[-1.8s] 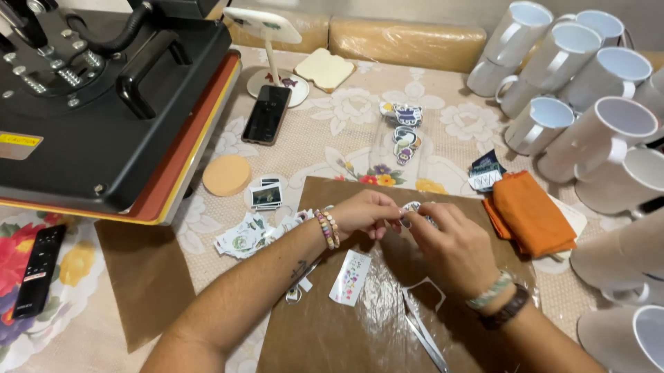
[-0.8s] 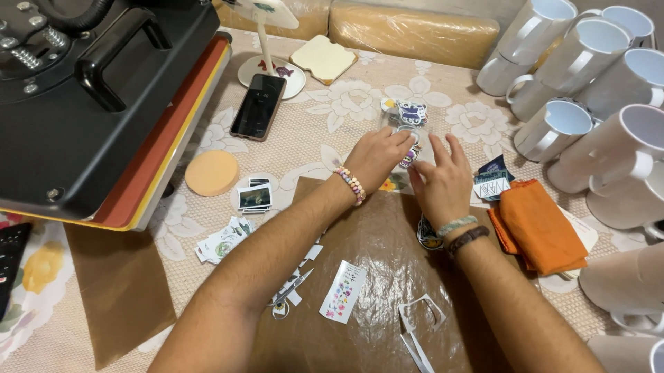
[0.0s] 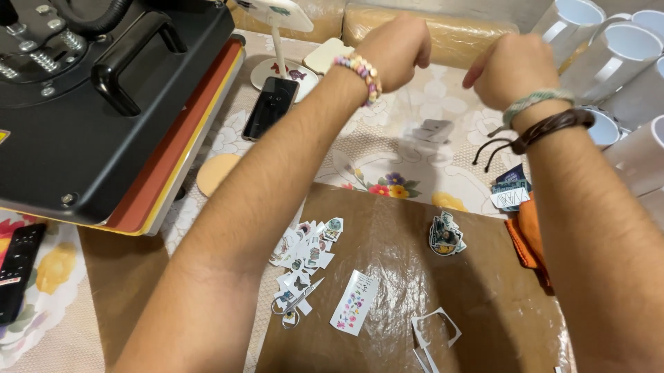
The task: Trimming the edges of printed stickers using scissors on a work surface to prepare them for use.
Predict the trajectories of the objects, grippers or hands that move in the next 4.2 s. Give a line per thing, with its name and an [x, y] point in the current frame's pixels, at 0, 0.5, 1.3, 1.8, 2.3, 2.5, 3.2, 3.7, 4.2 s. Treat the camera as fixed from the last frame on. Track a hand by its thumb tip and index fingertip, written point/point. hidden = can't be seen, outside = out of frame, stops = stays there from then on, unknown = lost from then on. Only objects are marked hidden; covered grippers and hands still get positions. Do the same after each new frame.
black-handled scissors: [431, 361] [431, 361] [431, 361] [431, 361] [431, 361] outside outside [465, 335] [454, 332]
clear plastic bag of stickers: [434, 116] [410, 103] [374, 138] stops
white floral sticker strip: [354, 303] [354, 303] [354, 303] [354, 303] [354, 309] [357, 309] [372, 337] [383, 354] [383, 354]
white paper border offcut: [437, 329] [437, 329] [437, 329] outside hidden hidden hidden hidden hidden
left hand: [407, 60]/[425, 72] [385, 88]/[388, 102] outside outside outside/[360, 372] outside/[353, 347] outside outside [242, 207]/[257, 205]
right hand: [503, 71]/[464, 89] [464, 102]/[442, 98] [446, 357]/[427, 305] outside outside outside outside outside/[468, 341] [442, 361]/[457, 323]

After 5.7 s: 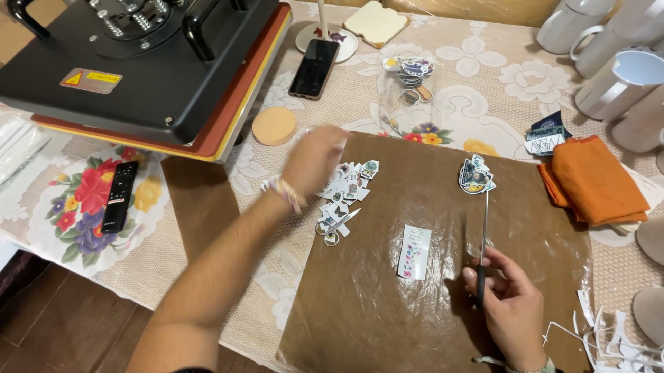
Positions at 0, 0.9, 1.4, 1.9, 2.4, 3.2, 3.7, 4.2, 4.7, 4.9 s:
black-handled scissors: [482, 263] [485, 269] [515, 309] [574, 263] [603, 243] [627, 236] [530, 275] [534, 274] stops
dark rectangular photo sticker: hidden [330, 131] [434, 260] [498, 250] [527, 218] [536, 215] [529, 199] [532, 213] stops
left hand: [338, 143]/[352, 137] [330, 129]/[332, 135] [439, 267]/[441, 260] [504, 265]/[481, 267] [531, 224]/[522, 226] [543, 224]/[530, 229] [540, 205]/[467, 217] [537, 217]/[485, 233] [541, 221]/[491, 234] [540, 221]/[498, 235]
right hand: [469, 275]/[483, 251] [462, 277]/[485, 251] [468, 329]/[495, 317] [508, 270]/[540, 267] [529, 242]/[560, 243] [541, 237]/[576, 238] [471, 290]/[493, 294] [480, 287]/[498, 296] stops

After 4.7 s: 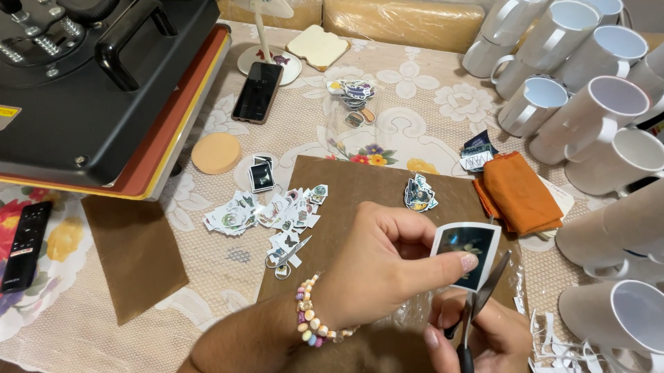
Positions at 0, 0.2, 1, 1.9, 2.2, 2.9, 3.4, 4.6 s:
black-handled scissors: [470, 314] [471, 314] [470, 313] [469, 308] [468, 309] [468, 308] [469, 308] [500, 317]
left hand: [471, 261]/[428, 276] [470, 260]/[435, 276] [471, 262]/[436, 276] [469, 262]/[443, 274] [468, 263]/[445, 274] [469, 261]/[445, 272] [470, 261]/[444, 272] [484, 262]/[476, 253]
right hand: [428, 322]/[445, 331] [427, 323]/[445, 330] [430, 321]/[444, 332] [429, 318]/[440, 332] [429, 317]/[440, 333] [432, 319]/[437, 329] [433, 318]/[441, 332] [450, 315]/[461, 332]

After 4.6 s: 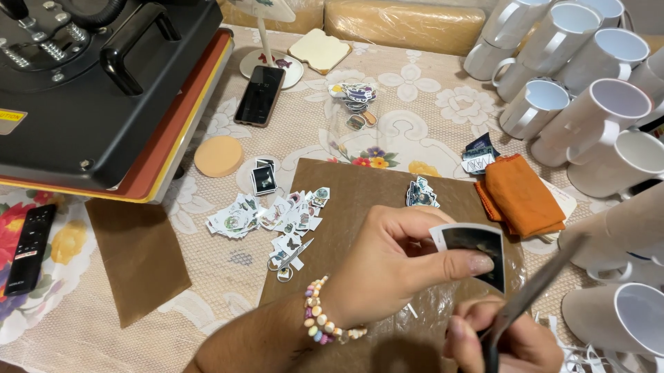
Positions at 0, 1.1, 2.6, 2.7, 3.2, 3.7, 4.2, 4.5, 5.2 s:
black-handled scissors: [502, 321] [480, 311] [477, 312] [476, 312] [477, 310] stops
dark rectangular photo sticker: [472, 256] [467, 247] [455, 249] stops
left hand: [486, 266]/[477, 258] [474, 249]/[452, 260] [475, 247]/[467, 251] [473, 247]/[468, 252] [475, 248]/[473, 246] [473, 249]/[470, 248] stops
right hand: [452, 319]/[463, 336] [432, 326]/[450, 330] [430, 327]/[455, 336] [430, 325]/[455, 337] [429, 322]/[454, 338] [431, 320]/[452, 339] [431, 317]/[449, 338] [430, 315]/[450, 341] [432, 315]/[446, 337]

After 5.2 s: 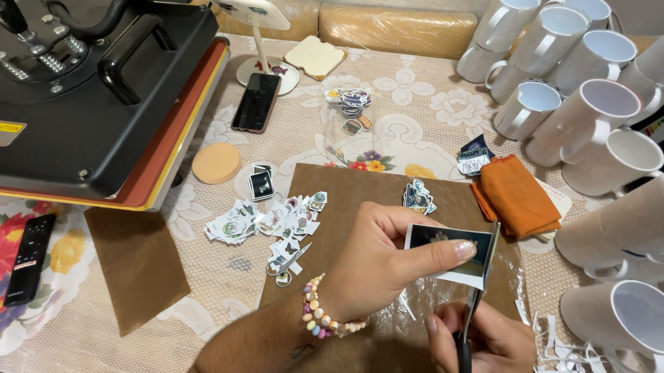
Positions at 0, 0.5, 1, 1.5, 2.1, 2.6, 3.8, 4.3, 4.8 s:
black-handled scissors: [471, 308] [541, 328] [588, 323] [524, 312] [468, 316] [470, 316] stops
dark rectangular photo sticker: [449, 253] [486, 285] [506, 290] [463, 255] stops
left hand: [468, 251]/[463, 253] [496, 288]/[502, 264] [499, 305]/[495, 294] [468, 260]/[434, 274] [465, 260]/[424, 273] [465, 265]/[440, 277] [464, 265]/[442, 273] [464, 267]/[448, 274] [467, 267]/[448, 276]
right hand: [429, 317]/[444, 339] [480, 320]/[513, 331] [525, 295]/[561, 324] [469, 340]/[484, 324] [422, 330]/[453, 341] [423, 331]/[453, 342] [427, 327]/[455, 343] stops

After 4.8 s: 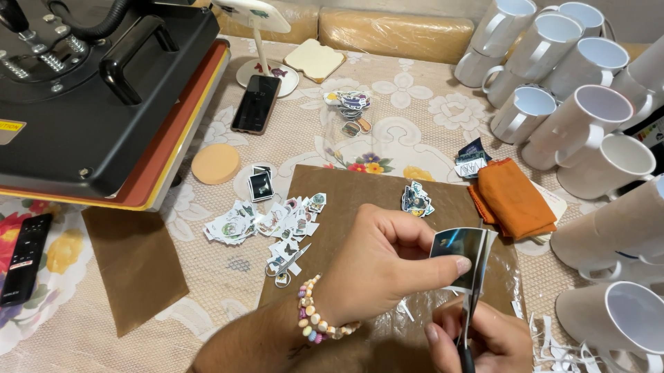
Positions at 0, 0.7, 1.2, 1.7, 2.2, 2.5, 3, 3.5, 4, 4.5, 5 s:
black-handled scissors: [469, 310] [468, 310] [467, 311] [472, 312] [482, 314] [474, 313] [487, 314] stops
dark rectangular photo sticker: [460, 258] [457, 257] [456, 258] [456, 258] [452, 245] [459, 250] [468, 263] stops
left hand: [466, 266]/[447, 274] [464, 264]/[445, 274] [465, 266]/[448, 273] [466, 265]/[439, 275] [462, 248]/[454, 237] [469, 252]/[459, 257] [476, 268]/[465, 264] stops
right hand: [428, 322]/[449, 344] [429, 323]/[445, 342] [429, 321]/[442, 339] [428, 322]/[450, 347] [430, 327]/[455, 334] [425, 330]/[448, 334] [439, 328]/[461, 338] [440, 332]/[463, 339] [439, 328]/[465, 342] [439, 323]/[462, 341] [441, 320]/[461, 344]

